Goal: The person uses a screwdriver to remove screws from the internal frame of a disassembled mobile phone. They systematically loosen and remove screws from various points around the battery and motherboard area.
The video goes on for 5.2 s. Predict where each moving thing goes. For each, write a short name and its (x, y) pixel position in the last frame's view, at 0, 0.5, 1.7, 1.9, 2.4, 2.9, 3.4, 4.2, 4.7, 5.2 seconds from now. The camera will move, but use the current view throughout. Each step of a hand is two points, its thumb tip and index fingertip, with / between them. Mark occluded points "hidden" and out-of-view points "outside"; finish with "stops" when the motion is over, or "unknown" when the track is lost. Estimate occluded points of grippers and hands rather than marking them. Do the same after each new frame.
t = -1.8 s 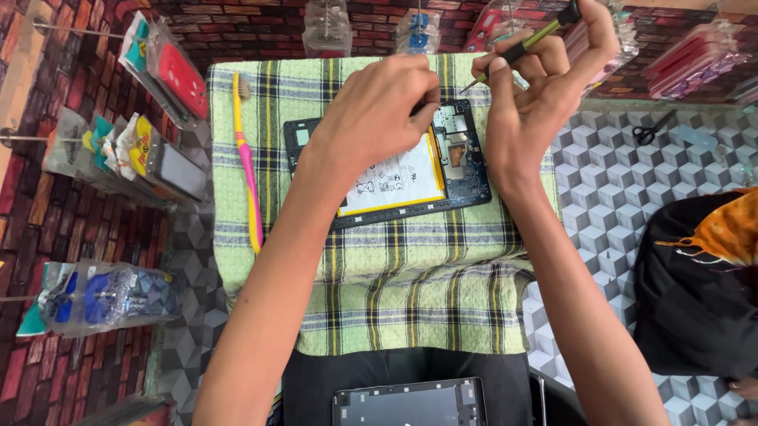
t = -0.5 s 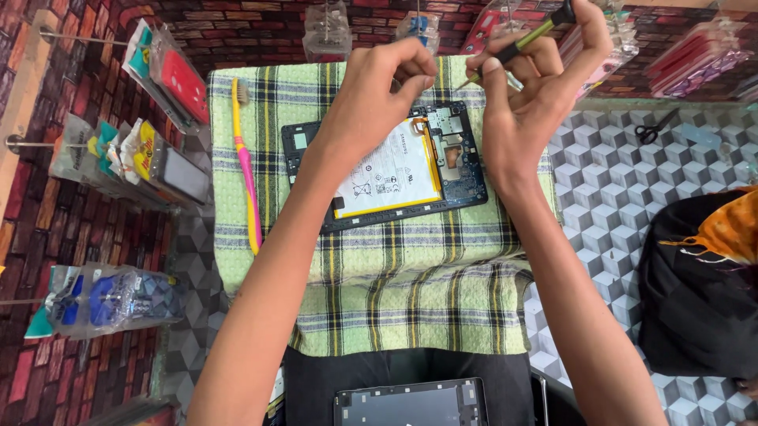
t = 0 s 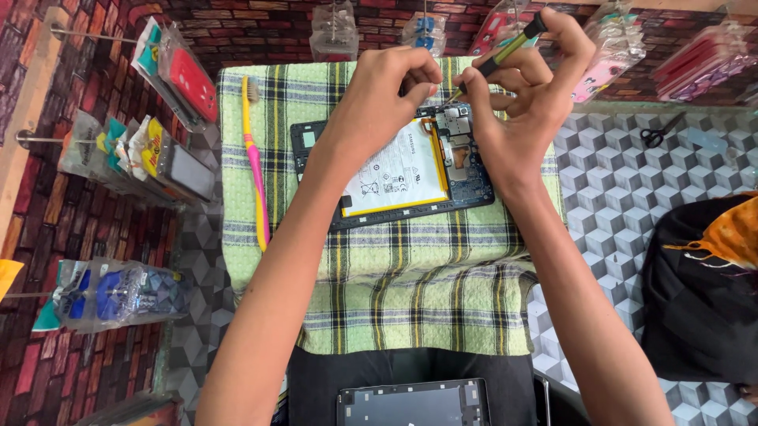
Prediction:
green and black precision screwdriver: (497, 58) (486, 51) (517, 60) (517, 57) (552, 50) (588, 48) (603, 59) (599, 57) (568, 60) (546, 67)
left hand: (437, 86)/(437, 80) (435, 87)/(439, 76) (436, 109)/(432, 106) (420, 103)/(436, 91) (437, 89)/(435, 85) (454, 90)/(462, 86) (496, 84)/(489, 78) (503, 71)/(496, 71) (470, 143)/(457, 103) (470, 183)/(435, 104)
right hand: (471, 70)/(549, 27) (471, 86)/(528, 24) (499, 61)/(569, 29) (501, 59)/(570, 28) (541, 48)/(621, 29) (584, 43)/(660, 40) (604, 51)/(683, 48) (601, 49)/(679, 41) (560, 51)/(638, 41) (526, 79)/(605, 45)

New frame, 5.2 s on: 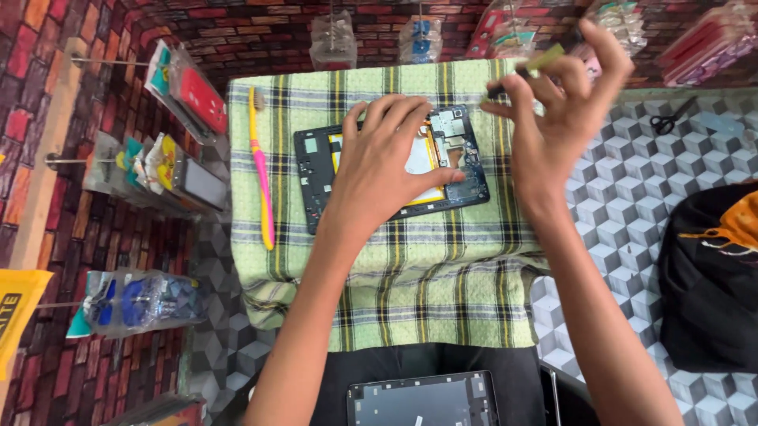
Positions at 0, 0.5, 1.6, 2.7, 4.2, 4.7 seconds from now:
green and black precision screwdriver: (531, 66) (540, 82) (492, 82) (493, 74) (498, 73) (492, 70)
left hand: (464, 184)/(426, 108) (464, 175)/(420, 104) (462, 181)/(433, 111) (446, 157)/(439, 116) (411, 125)/(442, 122) (406, 123)/(440, 124)
right hand: (512, 78)/(586, 42) (529, 83)/(601, 53) (473, 95)/(535, 48) (465, 86)/(528, 35) (481, 85)/(538, 37) (474, 98)/(526, 39)

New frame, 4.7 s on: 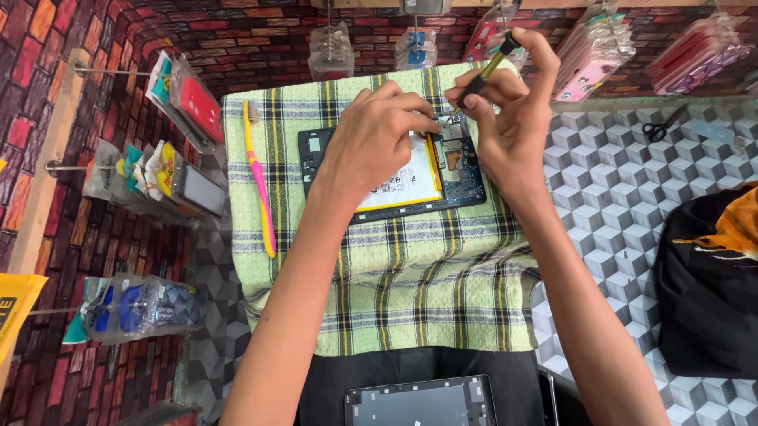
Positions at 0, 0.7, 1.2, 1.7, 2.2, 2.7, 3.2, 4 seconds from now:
green and black precision screwdriver: (483, 77) (486, 85) (487, 90) (485, 90) (486, 90) (488, 92) (491, 90) (498, 88)
right hand: (467, 104)/(515, 46) (465, 87)/(526, 46) (476, 102)/(528, 63) (478, 104)/(523, 65) (467, 106)/(525, 64) (465, 104)/(534, 55) (468, 103)/(535, 52) (478, 102)/(543, 61)

